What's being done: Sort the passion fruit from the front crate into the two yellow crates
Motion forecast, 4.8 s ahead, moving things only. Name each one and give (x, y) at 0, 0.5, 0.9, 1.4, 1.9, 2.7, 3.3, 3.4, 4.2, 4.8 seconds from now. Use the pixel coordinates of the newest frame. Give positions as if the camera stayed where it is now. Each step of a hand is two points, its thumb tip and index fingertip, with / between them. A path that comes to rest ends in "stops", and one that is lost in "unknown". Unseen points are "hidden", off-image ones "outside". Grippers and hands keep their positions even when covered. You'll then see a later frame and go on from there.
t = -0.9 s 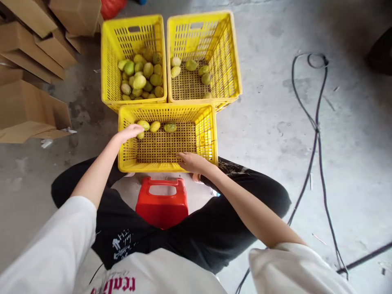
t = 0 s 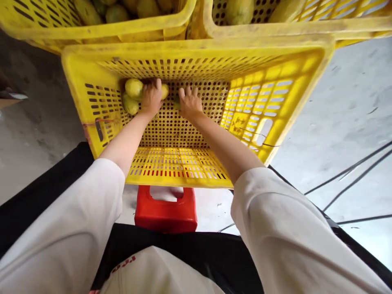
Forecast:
golden yellow passion fruit: (162, 91) (160, 136) (146, 142) (135, 279) (146, 224) (140, 232) (135, 222) (134, 230) (136, 244) (144, 231)
wrinkled green passion fruit: (178, 102) (184, 122) (204, 190) outside outside outside outside outside outside outside
left hand: (168, 97)/(162, 85) (169, 144)/(161, 132) (159, 144)/(154, 121) outside/(148, 221) (149, 230)/(153, 187) (148, 245)/(152, 187) (145, 231)/(141, 182) (147, 244)/(140, 185) (133, 256)/(124, 194) (160, 237)/(144, 191)

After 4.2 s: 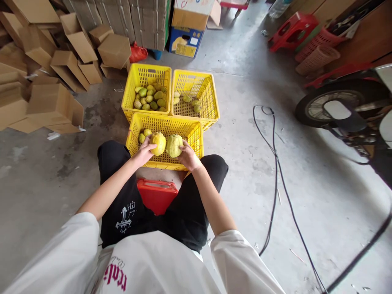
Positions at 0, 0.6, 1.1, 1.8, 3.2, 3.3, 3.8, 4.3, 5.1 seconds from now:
left hand: (157, 145)/(157, 130) (164, 153)/(160, 139) (159, 142)/(157, 136) (160, 143)/(159, 141) (159, 143)/(158, 140) (155, 141)/(157, 139) (163, 143)/(157, 140) (156, 141)/(159, 136) (158, 142)/(160, 139)

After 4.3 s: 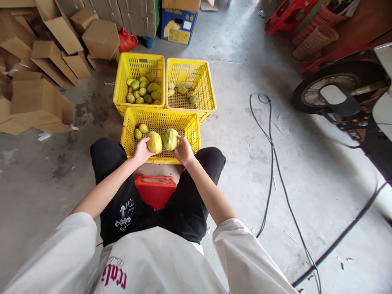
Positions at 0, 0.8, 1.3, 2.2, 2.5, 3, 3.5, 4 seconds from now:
right hand: (174, 135)/(172, 134) (170, 136)/(173, 134) (170, 138)/(170, 135) (174, 138)/(173, 135) (167, 139)/(169, 138) (172, 139)/(171, 135) (168, 139)/(167, 139) (171, 137)/(170, 136)

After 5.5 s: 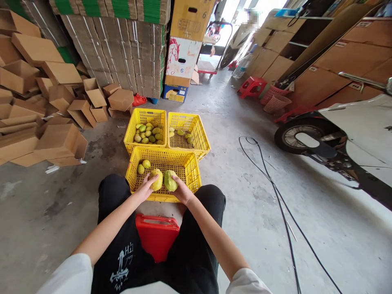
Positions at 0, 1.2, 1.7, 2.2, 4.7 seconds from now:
golden yellow passion fruit: (156, 180) (159, 180) (154, 183) (158, 179) (188, 150)
wrinkled green passion fruit: (171, 180) (174, 180) (168, 183) (172, 180) (180, 133)
left hand: (159, 174)/(156, 169) (157, 176)/(158, 172) (156, 179)/(152, 175) (154, 173)/(156, 170) (150, 163)/(146, 163)
right hand: (170, 175)/(169, 177) (171, 179)/(174, 174) (170, 183)/(169, 179) (172, 176)/(170, 177) (164, 203)/(162, 203)

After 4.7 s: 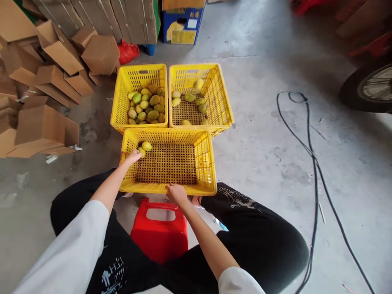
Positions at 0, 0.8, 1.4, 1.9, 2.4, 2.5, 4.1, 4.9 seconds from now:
smooth light yellow passion fruit: (146, 146) (149, 148) (148, 151) (145, 153) (161, 172) (160, 172) (156, 170) (147, 176)
green and yellow passion fruit: (141, 152) (141, 152) (141, 152) (141, 152) (157, 178) (156, 179) hidden (176, 181)
left hand: (148, 149)/(144, 148) (153, 157)/(153, 147) (153, 159)/(148, 148) (153, 152)/(145, 148) (168, 177)/(161, 171) (167, 175)/(160, 170) (153, 160)/(158, 165) (140, 171)/(152, 171)
right hand: (168, 192)/(166, 192) (170, 198)/(170, 200) (171, 198)/(169, 199) (170, 198)/(168, 199) (166, 194)/(166, 195) (165, 193)/(165, 195) unknown

